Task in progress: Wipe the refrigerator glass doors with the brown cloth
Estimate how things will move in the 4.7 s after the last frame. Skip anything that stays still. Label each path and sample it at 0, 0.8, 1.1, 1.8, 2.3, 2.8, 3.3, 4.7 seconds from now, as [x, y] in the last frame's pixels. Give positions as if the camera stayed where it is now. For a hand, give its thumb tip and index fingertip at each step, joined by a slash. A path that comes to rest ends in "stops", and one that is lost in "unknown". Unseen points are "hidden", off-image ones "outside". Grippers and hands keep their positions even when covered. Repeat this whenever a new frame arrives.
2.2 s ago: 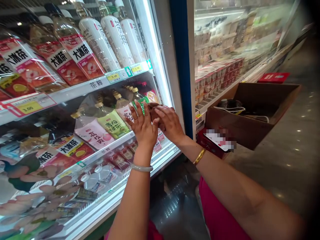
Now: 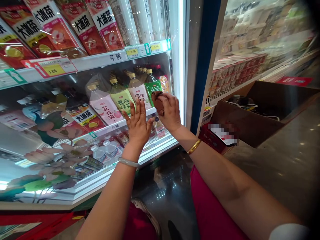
brown cloth: [158, 103] [140, 111] [144, 102] [115, 122] [102, 127] [91, 129] [75, 135] [14, 139]
left hand: [154, 117]/[142, 101] [143, 120]/[130, 105] [136, 120]/[123, 105] [110, 119]/[95, 105] [96, 125]/[79, 109] [87, 131]/[66, 115] [72, 137]/[49, 120] [38, 154]/[11, 137]
right hand: [161, 107]/[157, 98] [144, 119]/[139, 109] [145, 110]/[143, 96] [119, 125]/[112, 117] [105, 132]/[99, 126] [95, 135]/[84, 128] [76, 139]/[68, 131] [23, 147]/[16, 139]

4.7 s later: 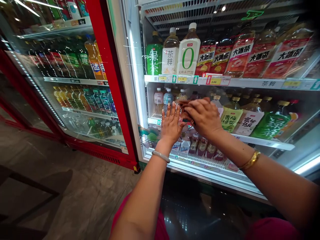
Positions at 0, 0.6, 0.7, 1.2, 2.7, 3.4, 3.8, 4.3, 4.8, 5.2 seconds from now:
brown cloth: [186, 109] [179, 99] [184, 102] [181, 105] [180, 101] [190, 100] [189, 91] [193, 71] [209, 59] [219, 33]
left hand: [186, 122]/[178, 106] [173, 114]/[166, 98] [171, 113]/[163, 97] [168, 109]/[161, 93] [164, 107]/[162, 93] [171, 106]/[170, 88] [168, 102]/[166, 81] [169, 83]/[169, 54] [179, 70]/[184, 41] [186, 63]/[195, 32]
right hand: [187, 115]/[185, 109] [180, 105]/[178, 100] [176, 111]/[171, 107] [168, 120]/[164, 115] [173, 110]/[168, 107] [186, 108]/[177, 106] [178, 100]/[173, 99] [178, 81]/[173, 79] [188, 79]/[184, 67] [207, 46]/[202, 43]

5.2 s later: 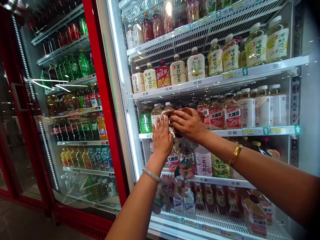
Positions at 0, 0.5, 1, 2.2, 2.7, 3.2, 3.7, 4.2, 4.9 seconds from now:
brown cloth: [181, 119] [192, 107] [206, 104] [234, 114] [231, 113] [233, 116] [235, 117] [233, 119] [242, 118]
left hand: [167, 132]/[168, 117] [180, 126]/[182, 111] [191, 125]/[191, 107] [210, 117]/[210, 101] [210, 117]/[210, 101] [211, 117]/[209, 101] [212, 116]/[203, 101] stops
right hand: [176, 126]/[173, 123] [187, 117]/[186, 113] [202, 113]/[201, 106] [224, 122]/[220, 119] [223, 120]/[219, 118] [224, 121]/[223, 119] [225, 122]/[225, 119] [225, 125]/[224, 121] [234, 124]/[232, 122]

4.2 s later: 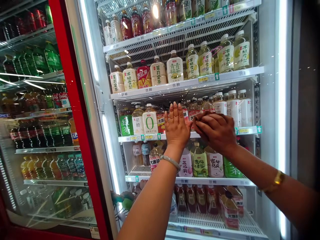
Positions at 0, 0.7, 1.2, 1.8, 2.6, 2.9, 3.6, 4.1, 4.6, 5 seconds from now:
brown cloth: [204, 121] [212, 120] [211, 118] [217, 102] [224, 117] [219, 101] [219, 114] [253, 89] [256, 87] [264, 84]
left hand: [188, 119]/[179, 104] [187, 119]/[180, 105] [189, 119]/[180, 105] [187, 119]/[180, 104] [187, 119]/[180, 104] [187, 119]/[180, 104] [187, 119]/[180, 103] [232, 103]/[231, 82] [235, 104]/[236, 87] [235, 105]/[238, 86]
right hand: [198, 127]/[196, 123] [205, 126]/[204, 124] [205, 123]/[205, 122] [212, 105]/[215, 100] [218, 121]/[218, 119] [212, 104]/[215, 99] [208, 121]/[208, 119] [245, 92]/[248, 88] [248, 90]/[253, 83] [258, 85]/[261, 80]

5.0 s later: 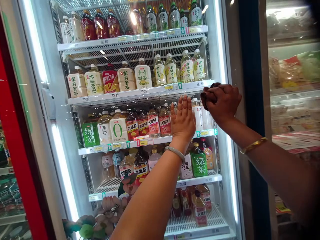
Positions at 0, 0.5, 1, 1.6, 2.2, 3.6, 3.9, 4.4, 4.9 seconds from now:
brown cloth: [210, 95] [214, 106] [213, 118] [212, 120] [205, 123] [211, 155] [203, 168] [205, 173] [210, 170]
left hand: [192, 113]/[191, 96] [191, 115]/[190, 99] [191, 125]/[190, 109] [192, 127]/[191, 111] [193, 133]/[191, 118] [192, 166]/[188, 151] [191, 170]/[188, 156] [191, 176]/[189, 161] [215, 198]/[206, 169]
right hand: [206, 96]/[209, 92] [211, 106]/[213, 102] [208, 122]/[210, 117] [206, 124]/[208, 118] [202, 125]/[204, 119] [207, 157]/[208, 151] [201, 171]/[199, 165] [203, 178]/[201, 170] [224, 172]/[211, 160]

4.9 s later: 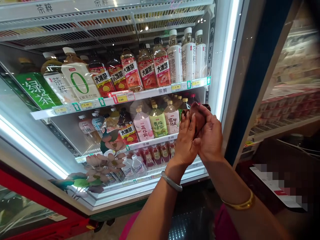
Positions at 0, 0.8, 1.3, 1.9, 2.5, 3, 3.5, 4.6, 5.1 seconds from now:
brown cloth: [198, 116] [178, 116] [178, 116] [177, 125] [184, 129] [184, 132] [182, 133] [163, 125] [162, 130]
left hand: [200, 140]/[194, 115] [180, 123]/[180, 113] [182, 123]/[182, 113] [182, 130]/[181, 122] [186, 135]/[188, 131] [188, 137]/[189, 133] [187, 140]/[188, 136] [168, 132]/[168, 125] [167, 137]/[167, 131]
right hand: [212, 115]/[200, 107] [195, 119]/[195, 107] [189, 122]/[189, 109] [190, 123]/[187, 110] [189, 123]/[189, 110] [189, 123]/[188, 110] [190, 124]/[190, 110] [182, 127]/[184, 113] [179, 128]/[175, 116]

